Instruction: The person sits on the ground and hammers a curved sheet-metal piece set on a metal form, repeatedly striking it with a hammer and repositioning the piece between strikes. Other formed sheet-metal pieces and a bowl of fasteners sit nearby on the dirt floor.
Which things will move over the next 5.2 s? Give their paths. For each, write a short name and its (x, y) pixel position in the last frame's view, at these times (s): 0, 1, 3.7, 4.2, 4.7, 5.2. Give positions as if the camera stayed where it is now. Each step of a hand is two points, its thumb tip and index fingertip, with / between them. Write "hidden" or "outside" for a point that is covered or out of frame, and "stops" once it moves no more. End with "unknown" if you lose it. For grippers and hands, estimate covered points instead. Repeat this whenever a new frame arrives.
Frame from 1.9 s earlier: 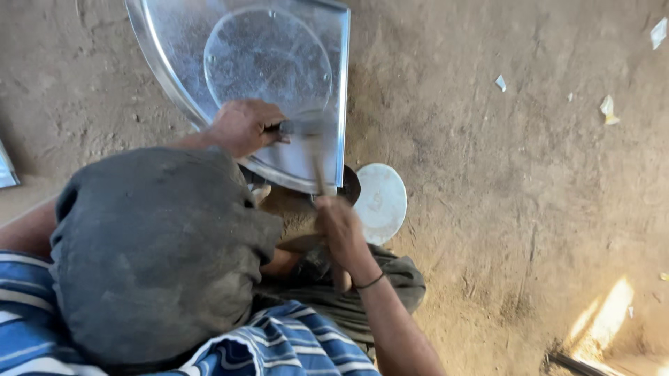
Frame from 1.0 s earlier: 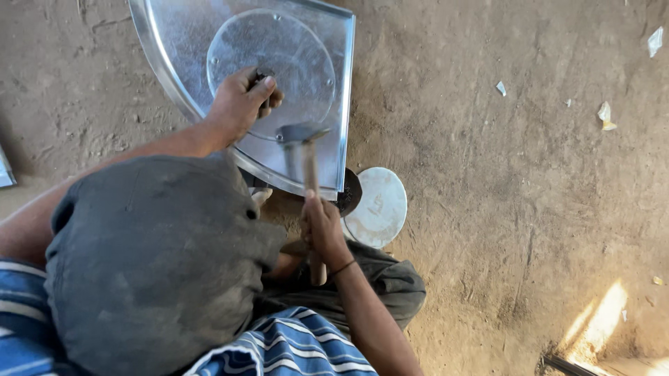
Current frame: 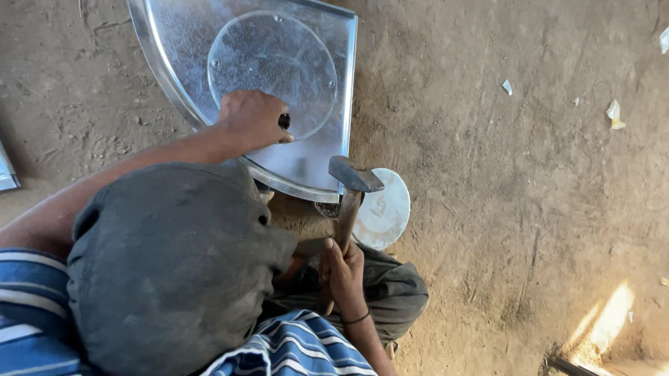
wooden-handled hammer: (348, 214) (541, 76) (323, 58) (334, 270) (297, 256) (310, 257)
small steel punch: (283, 121) hidden hidden outside (259, 139) (259, 140)
quarter-round metal panel with riveted disc: (264, 84) (270, 70) (275, 70) (275, 74) (269, 82) (286, 87)
left hand: (289, 143)/(277, 120) (281, 66)/(287, 57) unknown
right hand: (329, 238)/(329, 254) (414, 116)/(385, 106) (319, 77)/(319, 96) (321, 279)/(335, 282) (303, 291)/(315, 282) (348, 148)/(350, 153)

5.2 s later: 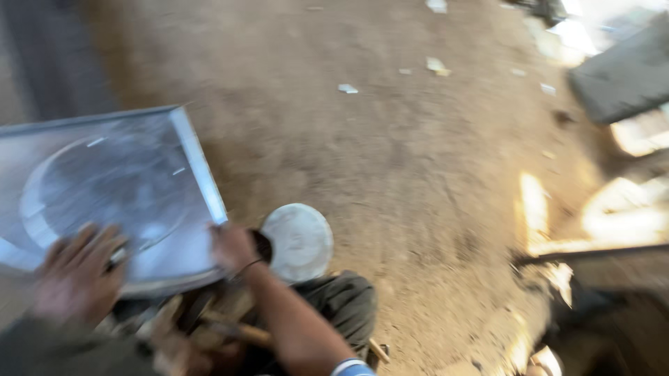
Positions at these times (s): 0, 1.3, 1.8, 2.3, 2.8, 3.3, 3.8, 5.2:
small steel punch: (115, 257) hidden outside outside outside outside (53, 262) hidden
quarter-round metal panel with riveted disc: (110, 198) (384, 246) (353, 211) (357, 221) (367, 223) (374, 231) (375, 228) (380, 233)
plain quarter-round metal panel: hidden hidden outside outside outside outside outside (137, 205)
round sheet-metal disc: (297, 242) (297, 242) (297, 242) (297, 242) (297, 242) (297, 242) (297, 242) (315, 192)
left hand: (123, 259)/(121, 240) (88, 237)/(71, 238) outside outside outside outside (64, 263)/(44, 262) (129, 306)/(110, 285)
right hand: (208, 214)/(217, 215) (404, 284)/(406, 293) (330, 232)/(334, 230) (337, 245)/(344, 238) (341, 243)/(347, 241) (341, 249)/(348, 243) (338, 250)/(344, 246) (361, 195)/(356, 198)

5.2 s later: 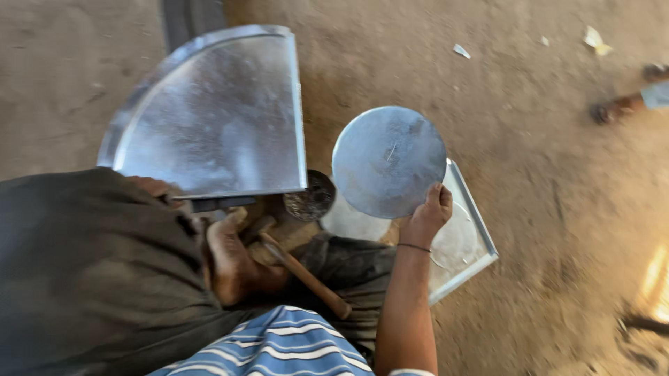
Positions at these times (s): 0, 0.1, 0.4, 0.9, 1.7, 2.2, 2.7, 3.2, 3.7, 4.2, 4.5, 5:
small steel punch: hidden hidden hidden (155, 156) (144, 141) (148, 142) (137, 140) (188, 172) (185, 163) (182, 154) (180, 148) (197, 141)
plain quarter-round metal panel: (217, 120) (211, 125) (204, 125) (197, 120) (193, 112) (193, 110) (196, 110) (185, 119) (186, 120) (185, 116) (178, 104) (194, 100)
round sheet-metal disc: (389, 162) (347, 147) (222, 127) (211, 124) (203, 111) (204, 108) (203, 109) (203, 109) (203, 112) (202, 109) (198, 92) (209, 86)
left hand: (195, 210)/(187, 187) (180, 209)/(170, 186) (157, 183)/(147, 158) (175, 155)/(167, 134) (171, 147)/(156, 125) (170, 142)/(156, 125) (162, 136)/(149, 127) (191, 196)/(196, 157) (179, 177)/(195, 161) (185, 175)/(198, 159) (158, 154)/(184, 136) (190, 142)/(197, 130)
right hand: (440, 179)/(432, 182) (400, 166)/(395, 170) (288, 129)/(297, 122) (250, 156)/(263, 138) (246, 145)/(258, 125) (248, 137)/(256, 120) (279, 138)/(283, 129) (287, 188)/(292, 188) (291, 186)/(291, 174) (294, 179)/(297, 179) (235, 169)/(232, 165) (232, 152)/(236, 143)

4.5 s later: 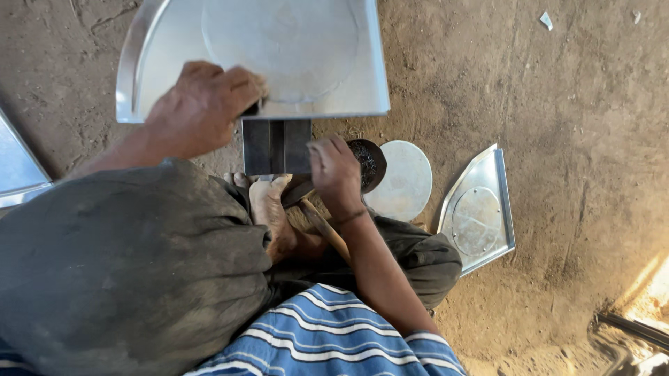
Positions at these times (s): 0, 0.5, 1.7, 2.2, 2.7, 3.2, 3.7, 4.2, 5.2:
wooden-handled hammer: (324, 227) (324, 227) (319, 215) (350, 173) (325, 170) (331, 168) (336, 174) (617, 341) (339, 209)
small steel punch: (252, 108) (271, 101) hidden hidden hidden (247, 87) (294, 77) (298, 107) (288, 80)
plain quarter-round metal panel: (256, 52) (274, 50) (265, 64) (268, 67) (270, 65) (261, 54) stops
round sheet-metal disc: (280, 40) (293, 34) (284, 54) (288, 57) (289, 54) (279, 45) stops
left hand: (227, 111)/(258, 93) (264, 101)/(271, 87) (256, 127)/(274, 111) (255, 128)/(276, 111) (259, 133)/(278, 114) (266, 90)/(264, 84) (306, 94)/(309, 91) (304, 121)/(305, 107) (305, 98)/(308, 84)
right hand: (312, 143)/(310, 138) (312, 123)/(315, 112) (325, 230)/(334, 215) (349, 192)/(362, 157) (330, 177)/(336, 146) (329, 183)/(343, 152) (331, 194)/(332, 199) (474, 256)/(447, 230) (338, 235)/(343, 247)

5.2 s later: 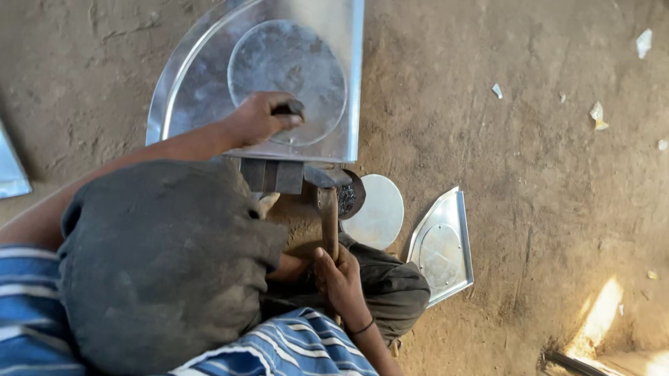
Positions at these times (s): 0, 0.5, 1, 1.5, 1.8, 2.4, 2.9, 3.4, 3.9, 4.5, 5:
wooden-handled hammer: (328, 225) (350, 188) (338, 189) (336, 187) (335, 188) (540, 271) (384, 169) (329, 190) (312, 197) (353, 176) (332, 163)
small steel punch: (292, 108) (260, 125) (250, 132) (254, 132) (252, 133) stops
plain quarter-round metal panel: (270, 81) (270, 85) (283, 86) (287, 84) (283, 83) (270, 85) stops
left hand: (305, 124)/(308, 114) (274, 133)/(273, 111) (277, 138)/(271, 118) (280, 139)/(279, 116) (282, 140)/(277, 116) (263, 141)/(260, 116) (274, 126)/(267, 96) (214, 51)/(269, 70) (256, 89)/(270, 82) (259, 123)/(259, 113) (272, 117)/(286, 107)
right hand: (323, 250)/(325, 263) (336, 214)/(337, 224) (327, 199)/(327, 207) (323, 200)/(325, 210) (323, 199)/(325, 208) (468, 278)/(430, 265) (373, 197)/(358, 207) (319, 203)/(319, 224) (309, 196)/(307, 219) (348, 193)/(336, 207) (337, 203)/(335, 215)

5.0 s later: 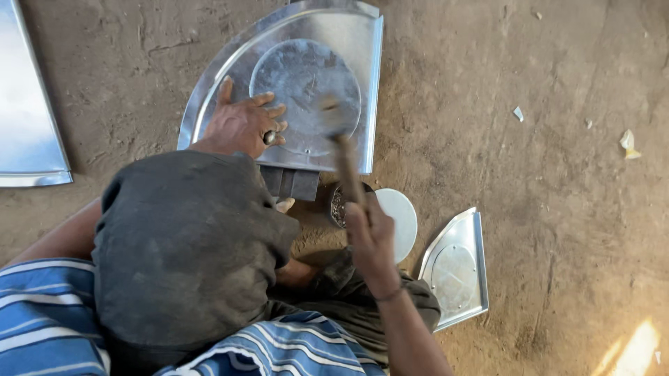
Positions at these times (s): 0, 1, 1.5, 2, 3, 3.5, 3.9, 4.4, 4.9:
wooden-handled hammer: (348, 172) (419, 230) (343, 199) (353, 199) (354, 217) (582, 310) (376, 207) (356, 209) (343, 197)
small steel punch: (270, 137) (270, 139) (269, 139) (269, 138) (269, 84) (312, 138) (311, 133) (307, 120) (298, 103)
left hand: (294, 126)/(307, 117) (289, 138)/(290, 123) (281, 140)/(285, 129) (280, 138)/(286, 132) (294, 103)/(277, 108) (319, 152)/(320, 140) (320, 148)/(323, 136) (320, 131)/(326, 124) (315, 107)/(317, 106)
right hand: (351, 212)/(348, 224) (379, 234)/(359, 236) (347, 210)/(348, 231) (356, 211)/(352, 233) (336, 237)/(339, 253) (558, 339)/(484, 294) (378, 235)/(366, 253) (359, 237)/(351, 253) (339, 218)/(331, 237)

